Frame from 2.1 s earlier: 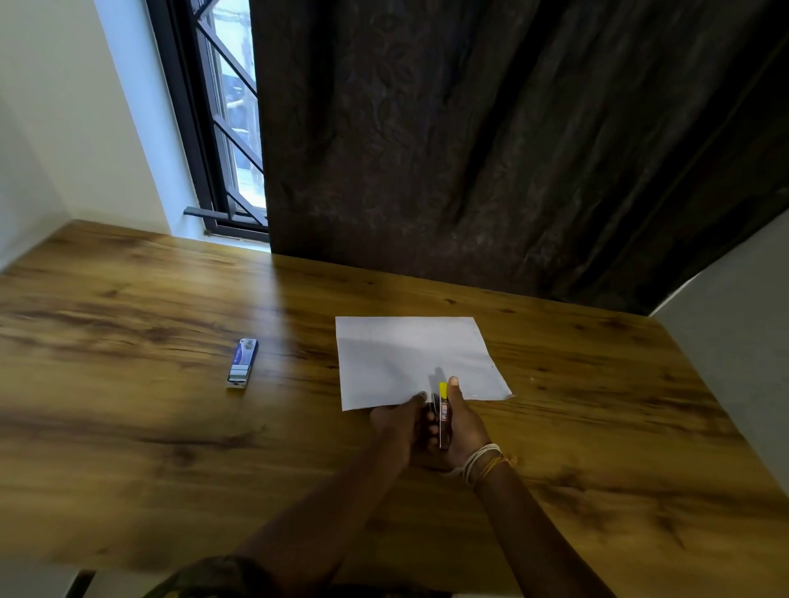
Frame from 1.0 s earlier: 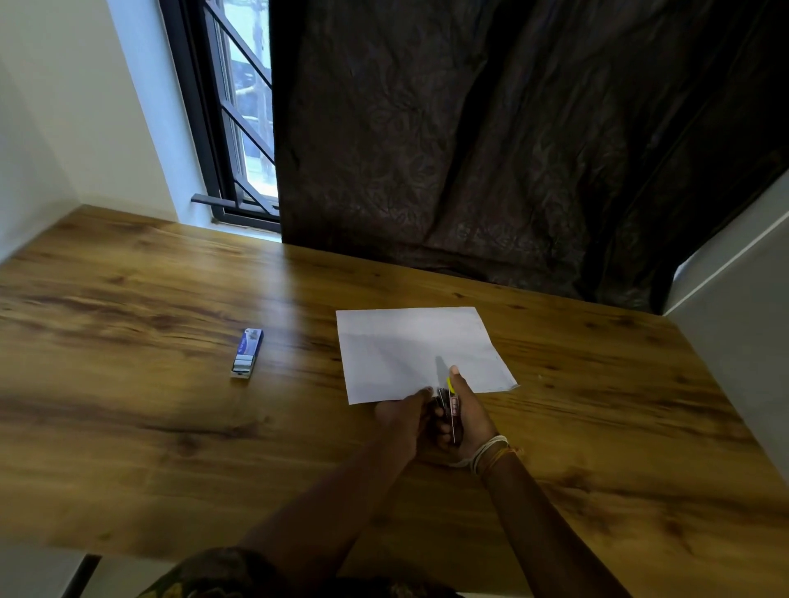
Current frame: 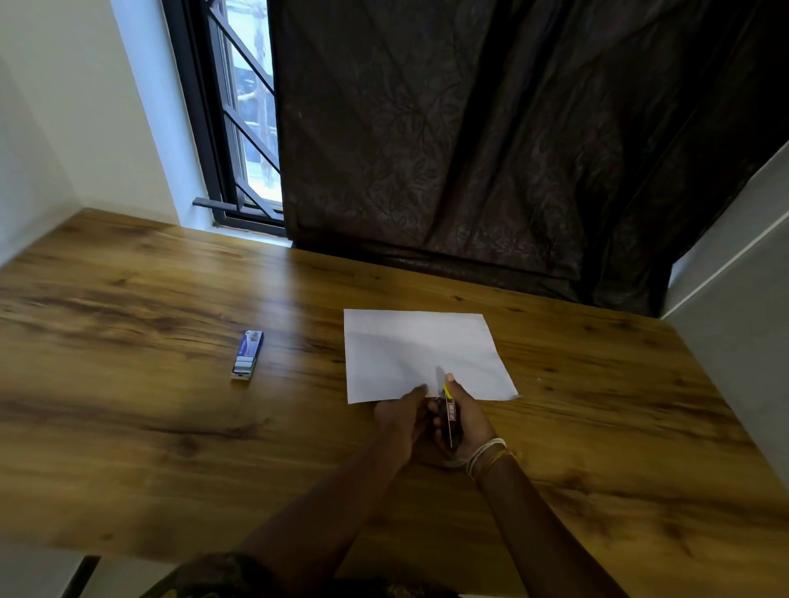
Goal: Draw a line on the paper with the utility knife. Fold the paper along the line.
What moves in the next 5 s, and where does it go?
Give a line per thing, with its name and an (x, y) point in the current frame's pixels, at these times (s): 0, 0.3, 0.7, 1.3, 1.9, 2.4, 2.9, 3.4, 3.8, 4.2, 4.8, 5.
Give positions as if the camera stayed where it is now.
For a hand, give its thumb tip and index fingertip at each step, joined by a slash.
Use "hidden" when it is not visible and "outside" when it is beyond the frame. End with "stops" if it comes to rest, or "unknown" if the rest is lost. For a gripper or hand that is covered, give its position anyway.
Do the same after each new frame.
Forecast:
white sheet of paper: (423, 354) (428, 354) (430, 356) (431, 355) (444, 357) (446, 355) (438, 352) stops
yellow-tipped metal stapler: (451, 418) (458, 419) (453, 418) (447, 416) (443, 417) (445, 412) (505, 411) (521, 424) (535, 437) stops
left hand: (430, 392)/(419, 397) (431, 396)/(419, 400) (433, 397)/(415, 398) (433, 396)/(417, 399) (447, 376)/(427, 391) (425, 376)/(424, 393) (417, 379)/(410, 388) (431, 394)/(415, 395) (436, 395)/(419, 394) (432, 387)/(417, 389) (422, 387)/(426, 376) (425, 381)/(426, 378)
right hand: (450, 374)/(431, 401) (462, 377)/(436, 404) (450, 375)/(431, 404) (442, 377)/(427, 402) (434, 378)/(414, 388) (447, 372)/(418, 386) (479, 391)/(487, 403) (498, 416)/(537, 414) (445, 405)/(443, 391) (446, 404)/(446, 405) (443, 396)/(440, 397) (450, 396)/(441, 397)

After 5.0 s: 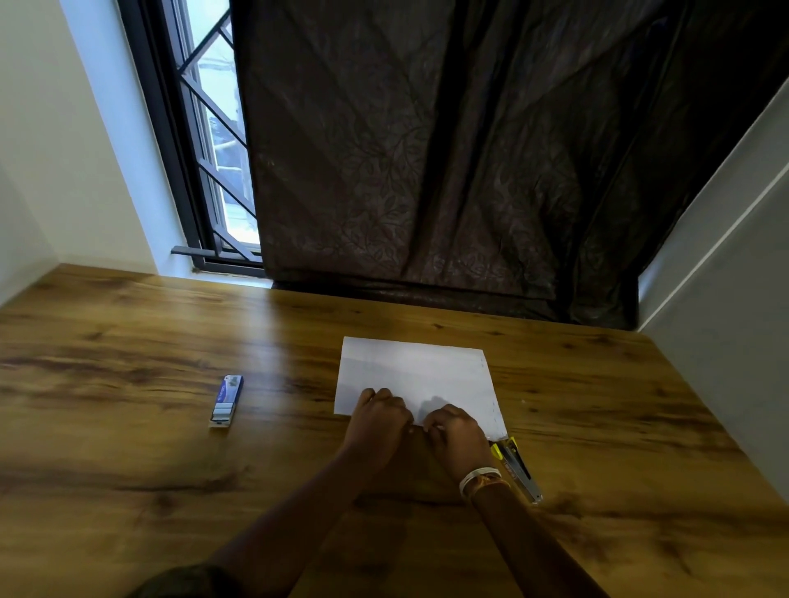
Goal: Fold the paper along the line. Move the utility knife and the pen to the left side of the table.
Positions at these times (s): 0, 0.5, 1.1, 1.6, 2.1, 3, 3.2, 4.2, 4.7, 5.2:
yellow-tipped metal stapler: (518, 470) (518, 470) (518, 470) (518, 470) (515, 469) (431, 463) (383, 436) (295, 371) stops
left hand: (408, 414)/(410, 410) (403, 416)/(402, 413) (402, 415)/(398, 413) (397, 425)/(405, 420) (405, 473)/(398, 437) (340, 490)/(340, 473) (289, 469)/(290, 466) (188, 410)/(193, 415) (213, 395)/(215, 403) (220, 392)/(223, 374)
right hand: (434, 427)/(425, 429) (429, 413)/(425, 416) (431, 417)/(425, 416) (437, 435)/(427, 429) (494, 461)/(512, 438) (419, 462)/(424, 439) (369, 438)/(379, 417) (229, 405)/(232, 373) (229, 411)/(231, 364) (222, 425)/(225, 374)

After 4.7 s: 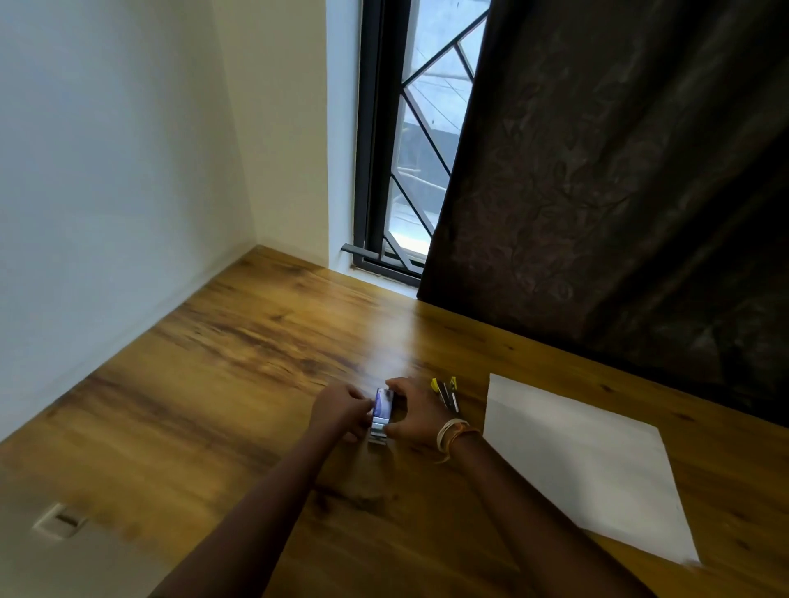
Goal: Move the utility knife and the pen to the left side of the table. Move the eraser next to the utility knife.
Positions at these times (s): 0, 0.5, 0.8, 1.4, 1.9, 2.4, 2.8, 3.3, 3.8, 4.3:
yellow-tipped metal stapler: (448, 398) (448, 398) (448, 398) (448, 398) (448, 398) (448, 398) (444, 398) (466, 381) (477, 375) (475, 380)
small blue and white staple box: (381, 413) (382, 415) (382, 410) (384, 408) (384, 406) (388, 407) (397, 408) (422, 370) (429, 368) (429, 368)
left hand: (370, 406)/(370, 414) (376, 404)/(379, 386) (374, 404)/(377, 387) (376, 407)/(381, 386) (378, 407)/(381, 387) (379, 412)/(383, 385) (393, 420)/(395, 387) (416, 381)/(421, 348) (420, 384)/(427, 347) (421, 407)/(410, 388)
right hand: (384, 428)/(388, 378) (376, 442)/(384, 388) (381, 436)/(385, 425) (391, 424)/(387, 421) (389, 420)/(388, 420) (385, 421)/(389, 379) (417, 410)/(437, 380) (457, 383)/(470, 386) (467, 375)/(488, 379) (531, 463)/(573, 451)

